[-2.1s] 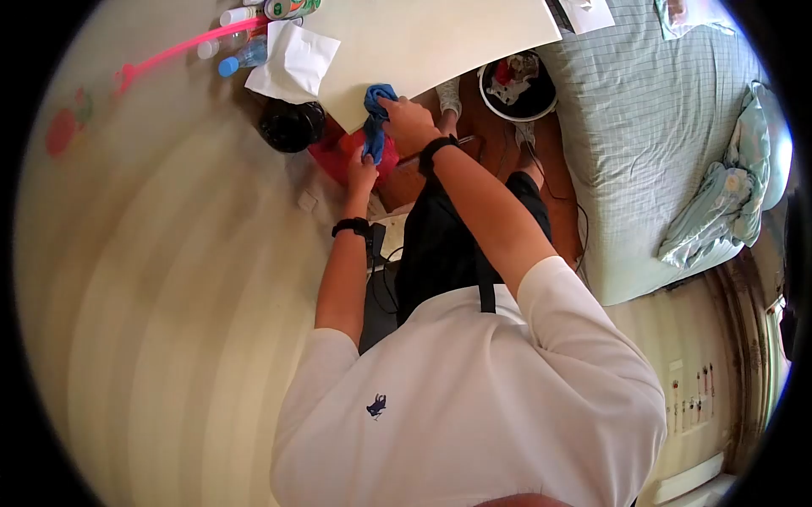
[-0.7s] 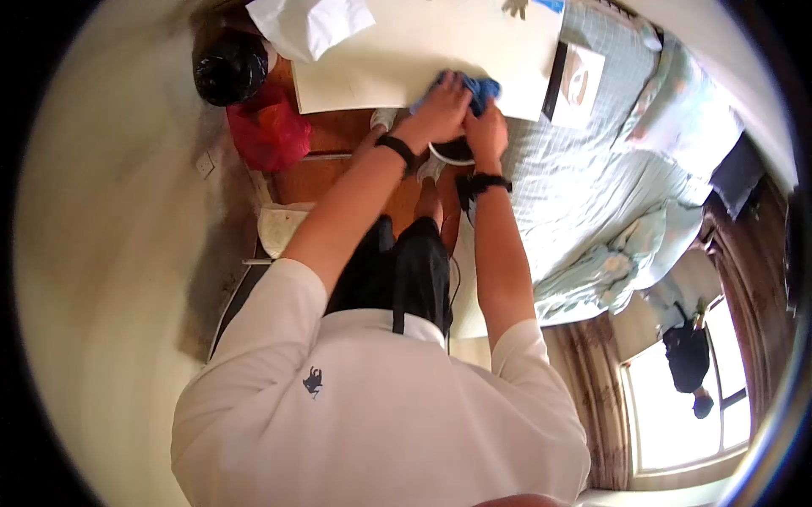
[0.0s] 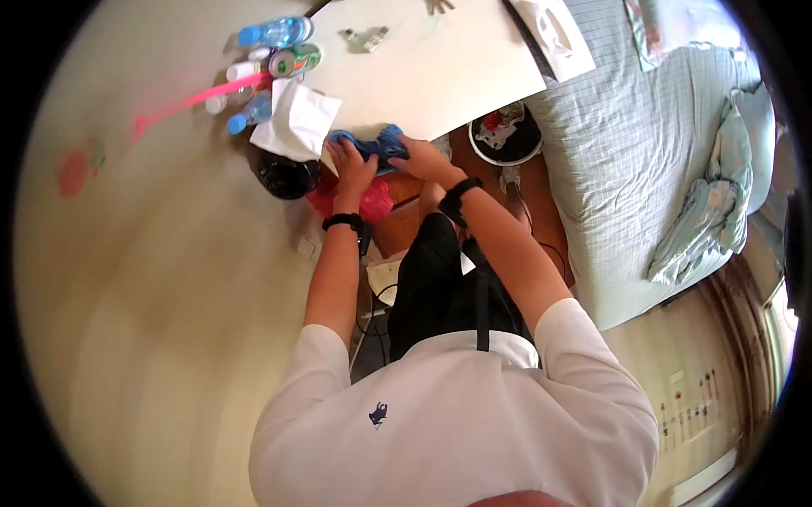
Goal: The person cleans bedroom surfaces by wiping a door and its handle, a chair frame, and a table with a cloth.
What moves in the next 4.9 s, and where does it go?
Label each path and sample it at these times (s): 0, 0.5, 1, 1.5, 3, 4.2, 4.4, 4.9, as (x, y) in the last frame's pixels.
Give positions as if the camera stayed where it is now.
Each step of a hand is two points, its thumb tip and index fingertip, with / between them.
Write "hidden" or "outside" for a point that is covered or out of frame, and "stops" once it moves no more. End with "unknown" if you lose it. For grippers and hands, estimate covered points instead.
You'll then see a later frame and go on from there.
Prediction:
blue cloth: (374, 146) (462, 67) (406, 118) (403, 60) (454, 84) (397, 104) (396, 101) (414, 117)
left hand: (379, 150)/(345, 129) (458, 96)/(435, 62) (413, 147)/(406, 119) (414, 84)/(387, 66) (437, 62)/(430, 36) (382, 97)/(331, 85) (375, 95)/(331, 81) (390, 103)/(352, 85)
right hand: (396, 155)/(402, 135) (463, 69)/(478, 47) (419, 118)/(412, 98) (417, 68)/(412, 43) (464, 110)/(468, 109) (421, 120)/(429, 104) (429, 119)/(434, 108) (435, 135)/(444, 119)

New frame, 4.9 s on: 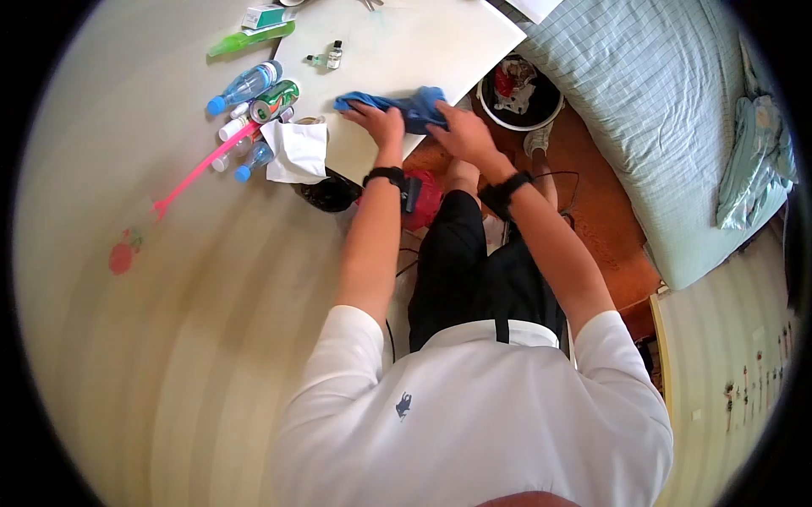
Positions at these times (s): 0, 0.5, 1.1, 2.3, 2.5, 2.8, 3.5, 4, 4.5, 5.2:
blue cloth: (403, 108) (409, 99) (388, 88) (377, 69) (398, 67) (389, 53) (422, 93) (380, 72) (444, 45) (343, 47)
small clear bottle with black cap and white label: (334, 56) (334, 56) (334, 56) (334, 56) (334, 56) (334, 56) (334, 56) (334, 52) (337, 53) (345, 92)
tiny green glass bottle: (316, 61) (316, 61) (316, 61) (316, 61) (316, 61) (316, 61) (316, 61) (316, 61) (313, 58) (325, 88)
left hand: (379, 101)/(339, 95) (391, 100)/(352, 87) (379, 93)/(334, 91) (409, 86)/(374, 61) (428, 83)/(398, 56) (422, 59)/(375, 28) (437, 107)/(403, 76) (352, 55)/(333, 43) (342, 53)/(320, 45) (350, 98)/(331, 89)
right hand: (424, 122)/(429, 102) (447, 113)/(446, 93) (433, 96)/(424, 66) (395, 66)/(386, 53) (426, 75)/(412, 57) (420, 64)/(406, 46) (455, 100)/(441, 68) (395, 101)/(381, 57) (479, 53)/(462, 38) (349, 48)/(333, 40)

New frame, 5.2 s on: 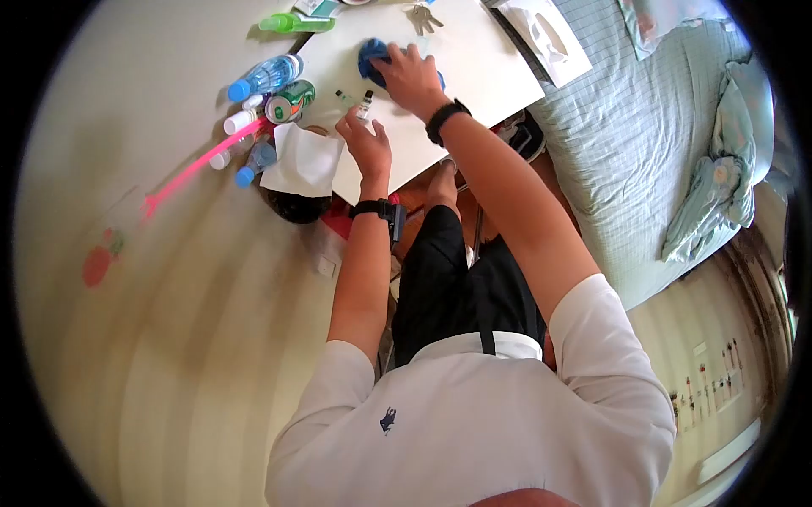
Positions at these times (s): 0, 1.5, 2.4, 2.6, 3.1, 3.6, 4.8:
blue cloth: (384, 62) (410, 87) (404, 91) (412, 99) (361, 59) (376, 65) (462, 136)
left hand: (375, 116)/(359, 102) (439, 133)/(415, 110) (442, 142)/(419, 117) (448, 153)/(427, 128) (416, 108)/(387, 83) (421, 121)/(399, 93) (477, 158)/(457, 138)
right hand: (391, 66)/(376, 51) (408, 95)/(407, 75) (401, 85)/(407, 78) (411, 89)/(411, 84) (362, 50)/(358, 43) (376, 56)/(369, 46) (457, 128)/(463, 119)

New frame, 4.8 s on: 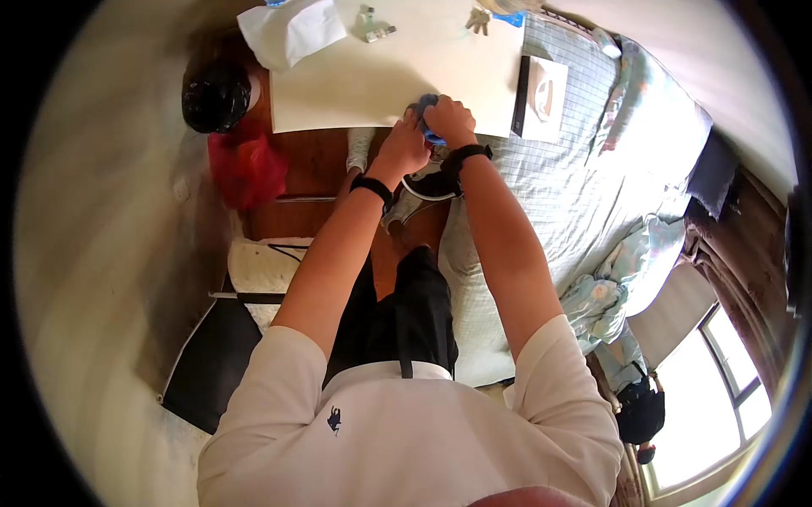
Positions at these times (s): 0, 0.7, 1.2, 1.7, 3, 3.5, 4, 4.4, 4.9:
blue cloth: (429, 117) (423, 16) (428, 21) (426, 36) (399, 36) (400, 84) (385, 203) (371, 286) (206, 377)
left hand: (426, 143)/(420, 118) (424, 54)/(414, 35) (420, 61)/(417, 34) (414, 78)/(414, 48) (361, 98)/(358, 83) (375, 119)/(372, 88) (359, 213)/(345, 188) (320, 349)/(317, 340) (184, 453)/(190, 438)
right hand: (434, 104)/(440, 105) (427, 2)/(436, 7) (434, 3)/(446, 11) (430, 17)/(442, 26) (407, 22)/(417, 14) (408, 72)/(417, 58) (366, 195)/(372, 182) (375, 240)/(349, 216) (199, 316)/(216, 292)

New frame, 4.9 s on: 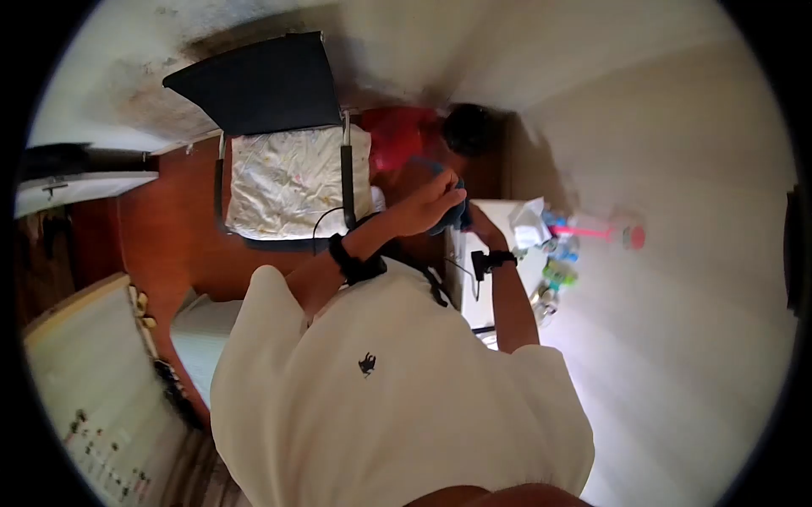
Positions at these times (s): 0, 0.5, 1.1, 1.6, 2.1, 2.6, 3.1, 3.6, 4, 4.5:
blue cloth: (444, 203) (404, 164) (334, 186) (336, 185) (330, 196) (341, 140) (342, 137) (351, 119) (335, 158) (338, 232)
left hand: (461, 190)/(452, 191) (392, 143)/(381, 121) (342, 201)/(327, 204) (335, 194)/(322, 196) (342, 207)/(326, 201) (358, 144)/(348, 141) (360, 143)/(351, 146) (350, 129)/(351, 129) (344, 167)/(347, 160) (339, 239)/(341, 234)
right hand: (454, 196)/(442, 195) (399, 161)/(396, 159) (333, 177)/(334, 164) (340, 188)/(335, 183) (340, 194)/(329, 186) (352, 136)/(340, 131) (349, 134)/(336, 128) (358, 114)/(349, 107) (336, 158)/(324, 154) (334, 230)/(326, 225)

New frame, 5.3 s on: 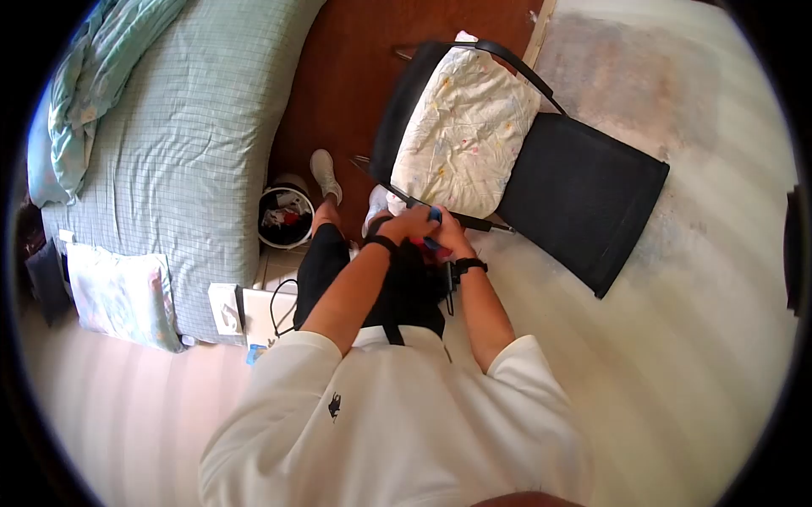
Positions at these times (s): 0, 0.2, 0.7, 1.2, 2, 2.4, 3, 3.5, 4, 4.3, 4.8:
blue cloth: (433, 226) (404, 201) (438, 145) (501, 30) (629, 13) (647, 59) (662, 124) (641, 196) (655, 176) (659, 160) (610, 96)
left hand: (432, 216)/(422, 205) (394, 177)/(379, 165) (423, 177)/(409, 128) outside outside (666, 37)/(670, 54) (681, 135)/(684, 143) (651, 196)/(643, 201) (651, 174)/(645, 188) (661, 161)/(657, 177) (603, 86)/(595, 83)
right hand: (420, 225)/(430, 196) (417, 217)/(422, 191) (468, 142)/(457, 139) (508, 68)/(515, 75) (646, 45)/(626, 34) (635, 83)/(619, 84) (651, 132)/(641, 132) (652, 210)/(636, 203) (678, 189)/(661, 184) (677, 175)/(660, 174) (632, 105)/(614, 98)

